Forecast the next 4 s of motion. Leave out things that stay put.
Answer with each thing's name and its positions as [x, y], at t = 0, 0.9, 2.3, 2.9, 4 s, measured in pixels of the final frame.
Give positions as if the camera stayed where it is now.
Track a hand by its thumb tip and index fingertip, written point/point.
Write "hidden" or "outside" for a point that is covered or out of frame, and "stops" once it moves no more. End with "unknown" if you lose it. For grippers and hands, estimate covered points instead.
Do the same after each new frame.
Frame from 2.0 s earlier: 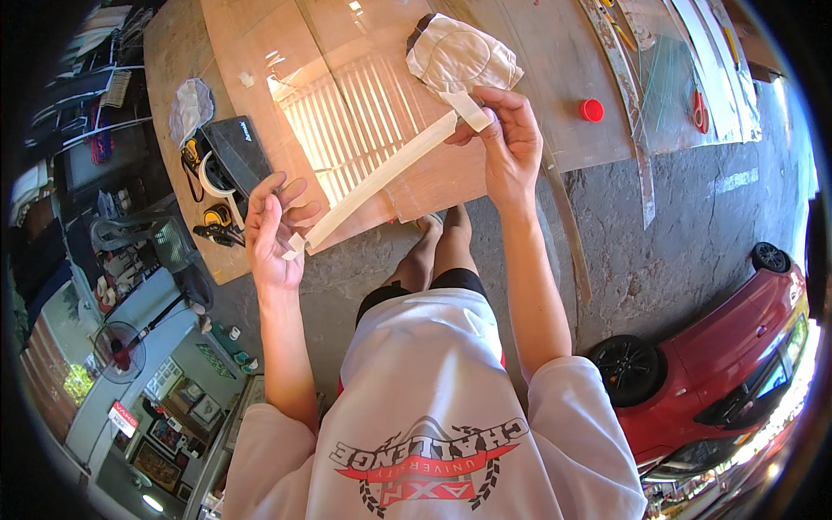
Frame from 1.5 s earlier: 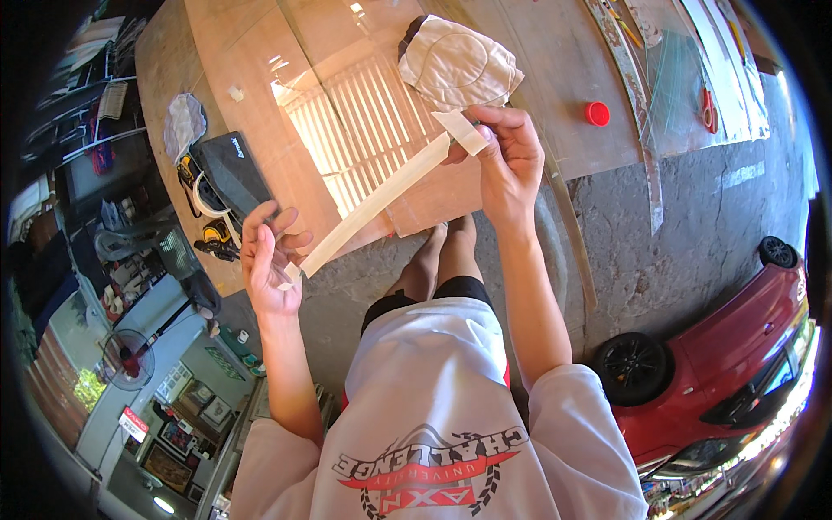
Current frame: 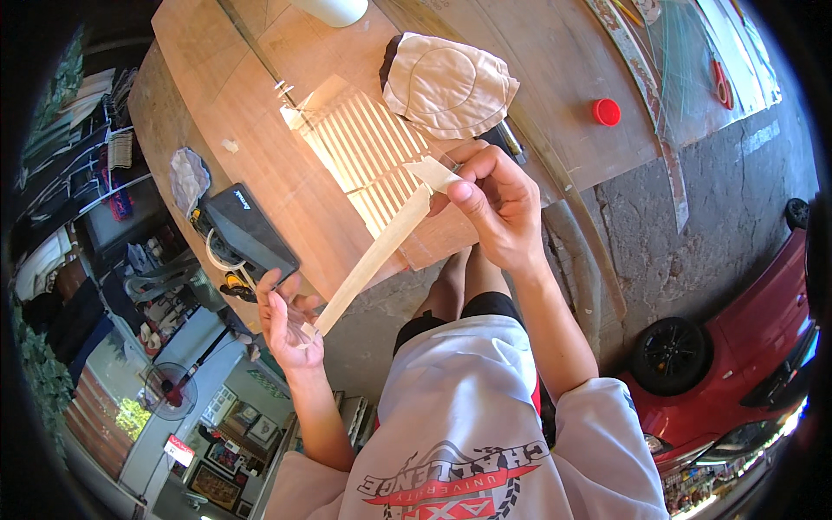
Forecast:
clear glass panes hinged with masking tape: [335, 188] [342, 189] [348, 192] stops
right hand: [451, 187]/[455, 189] [455, 182]/[457, 190] [451, 188]/[458, 188] [451, 190]/[455, 160] [452, 179]/[447, 171]

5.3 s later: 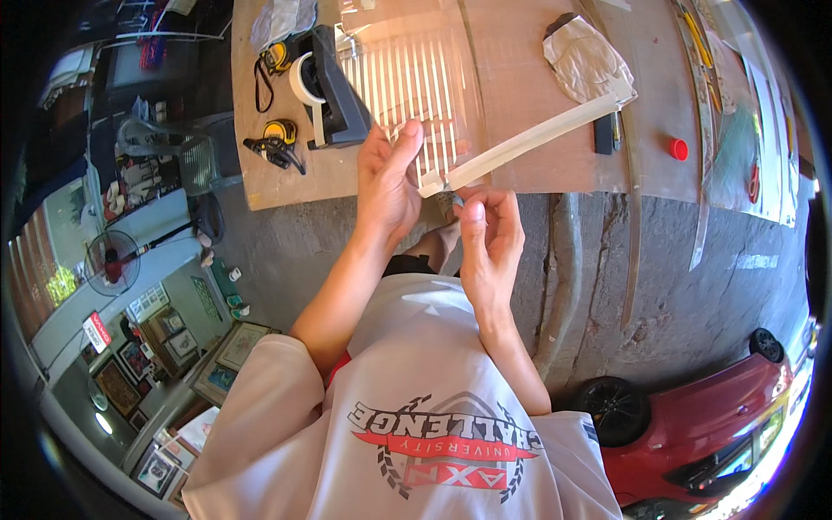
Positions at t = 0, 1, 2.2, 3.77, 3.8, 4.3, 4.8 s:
clear glass panes hinged with masking tape: [487, 84] [493, 116] [493, 123] [497, 111] [499, 110] [507, 112] [508, 107]
left hand: [410, 123]/[420, 112] [434, 126]/[448, 110] [424, 134]/[441, 114] [420, 133]/[434, 116] [420, 134]/[433, 117] [428, 142]/[443, 126] [433, 137]/[447, 119]
right hand: [470, 199]/[471, 203] [454, 199]/[452, 206] [438, 200]/[447, 193] [511, 204]/[523, 197] [517, 208]/[533, 198] [570, 178]/[575, 165] [601, 192]/[592, 167]

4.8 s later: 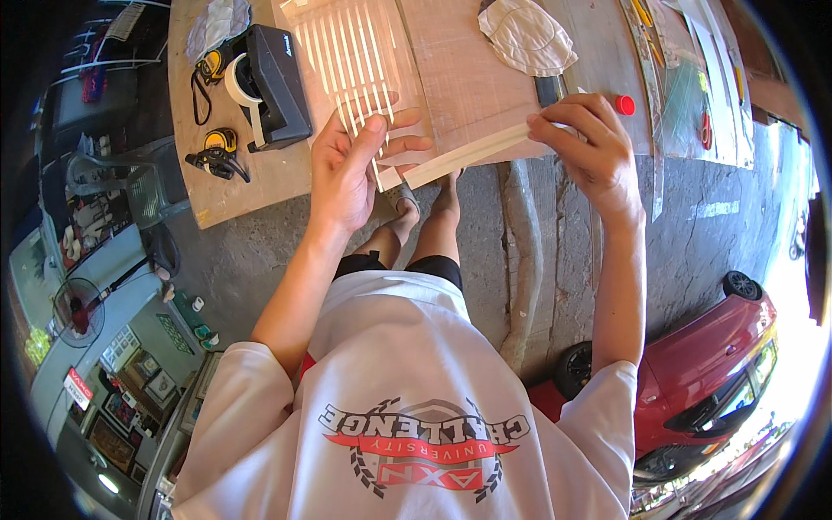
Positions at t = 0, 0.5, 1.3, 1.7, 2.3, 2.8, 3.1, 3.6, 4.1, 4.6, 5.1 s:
clear glass panes hinged with masking tape: [449, 75] [443, 71] [452, 77] [450, 76] [451, 76] [453, 76] [456, 73] [451, 67] [453, 64] [459, 70] [467, 81]
left hand: [374, 115]/[387, 97] [371, 111]/[386, 92] [379, 116]/[393, 98] [375, 112]/[388, 95] [376, 114]/[388, 100] [378, 117]/[390, 101] [379, 116]/[392, 100] [379, 112]/[392, 96] [382, 113]/[391, 94] [388, 115]/[397, 99] [396, 113]/[409, 101]
right hand: [554, 148]/[541, 123] [486, 176]/[477, 152] [474, 194]/[471, 182] [547, 163]/[541, 140] [596, 151]/[588, 125] [585, 157]/[575, 134] [550, 168]/[538, 144] [498, 182]/[490, 158] [449, 202]/[449, 189] [423, 211]/[425, 205] [482, 202]/[478, 187]

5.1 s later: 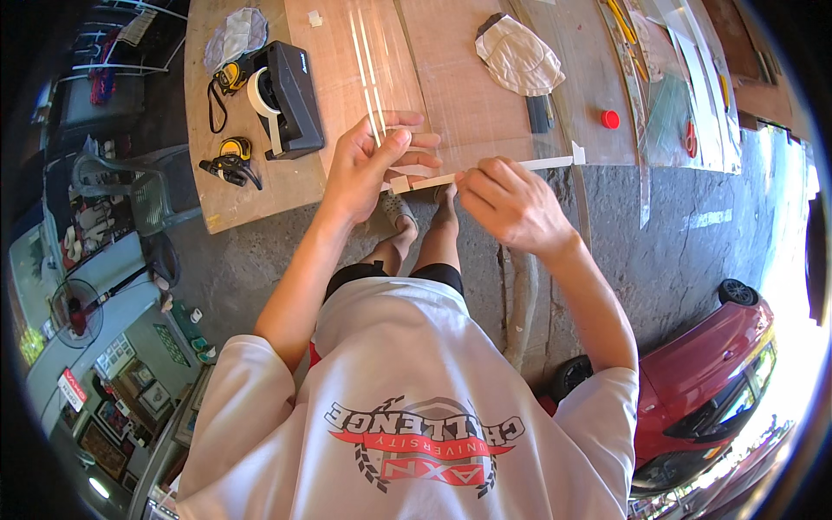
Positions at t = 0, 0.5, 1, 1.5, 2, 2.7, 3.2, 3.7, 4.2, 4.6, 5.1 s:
clear glass panes hinged with masking tape: [465, 101] [462, 94] [461, 89] [462, 79] [461, 91] [490, 109] [419, 83] [372, 97] [346, 92] [335, 81] [336, 75]
left hand: [405, 128]/[415, 119] [401, 122]/[408, 110] [397, 126]/[406, 114] [400, 136]/[406, 126] [445, 204]/[444, 185] [449, 159]/[451, 151] [387, 93]/[402, 97] [359, 113]/[353, 108] [315, 111]/[285, 63] [235, 155]/[216, 83] [211, 135]/[159, 147]
right hand: [478, 207]/[475, 193] [547, 174]/[544, 154] [590, 155]/[595, 134] [553, 73]/[535, 68] [555, 85]/[540, 75] [579, 112]/[569, 97] [461, 130]/[464, 112] [380, 169]/[382, 153] [345, 193]/[353, 154] [432, 135]/[441, 105] [455, 114]/[457, 94]

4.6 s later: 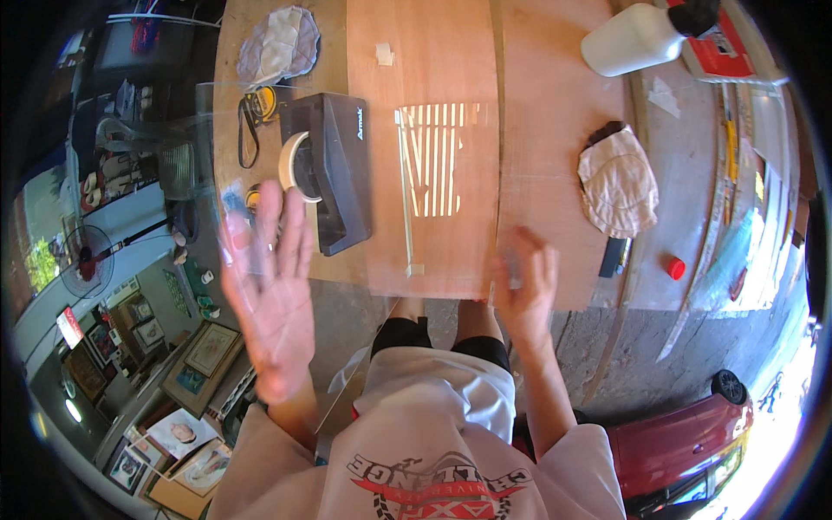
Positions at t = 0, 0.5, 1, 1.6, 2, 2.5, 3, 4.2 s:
clear glass panes hinged with masking tape: [397, 208] [400, 186] [397, 187] [389, 218] [383, 225] [464, 173] [472, 185] [494, 192]
left hand: [273, 409]/[224, 211] [235, 384]/[164, 273] [259, 389]/[181, 265] [257, 283]/[261, 247] [259, 348]/[247, 311] [498, 335]/[475, 287] [510, 295]/[503, 284] [462, 114]/[464, 98]
right hand: [495, 261]/[517, 231] [528, 238]/[538, 211] [533, 237]/[540, 212] [523, 209]/[538, 202] [555, 166]/[554, 161] [570, 24]/[549, 10] [549, 100]/[529, 92] [460, 290]/[460, 283]

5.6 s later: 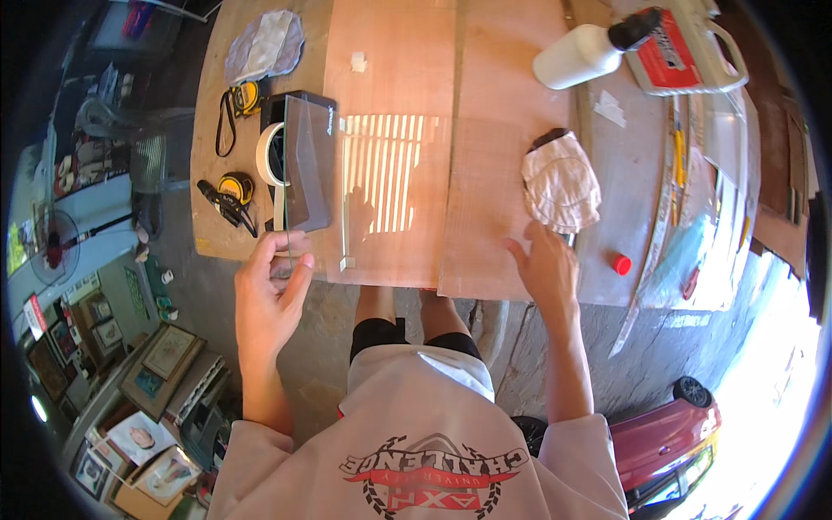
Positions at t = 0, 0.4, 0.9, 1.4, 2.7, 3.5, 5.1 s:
clear glass panes hinged with masking tape: [370, 195] [355, 194] [357, 199] [356, 206] [355, 195] [337, 188] [341, 219]
black tape dispenser with masking tape: [296, 161] [296, 161] [296, 161] [296, 161] [296, 161] [296, 161] [278, 173]
left hand: [310, 258]/[299, 237] [297, 248]/[284, 208] [297, 241]/[286, 195] [299, 238]/[285, 193] [294, 237]/[284, 191] [293, 233]/[295, 174] [304, 232]/[264, 217]
right hand: [512, 240]/[531, 231] [453, 240]/[473, 190] [464, 303]/[481, 274] [476, 309]/[469, 302] [467, 311]/[471, 295] [372, 242]/[388, 196] [332, 224]/[388, 176]

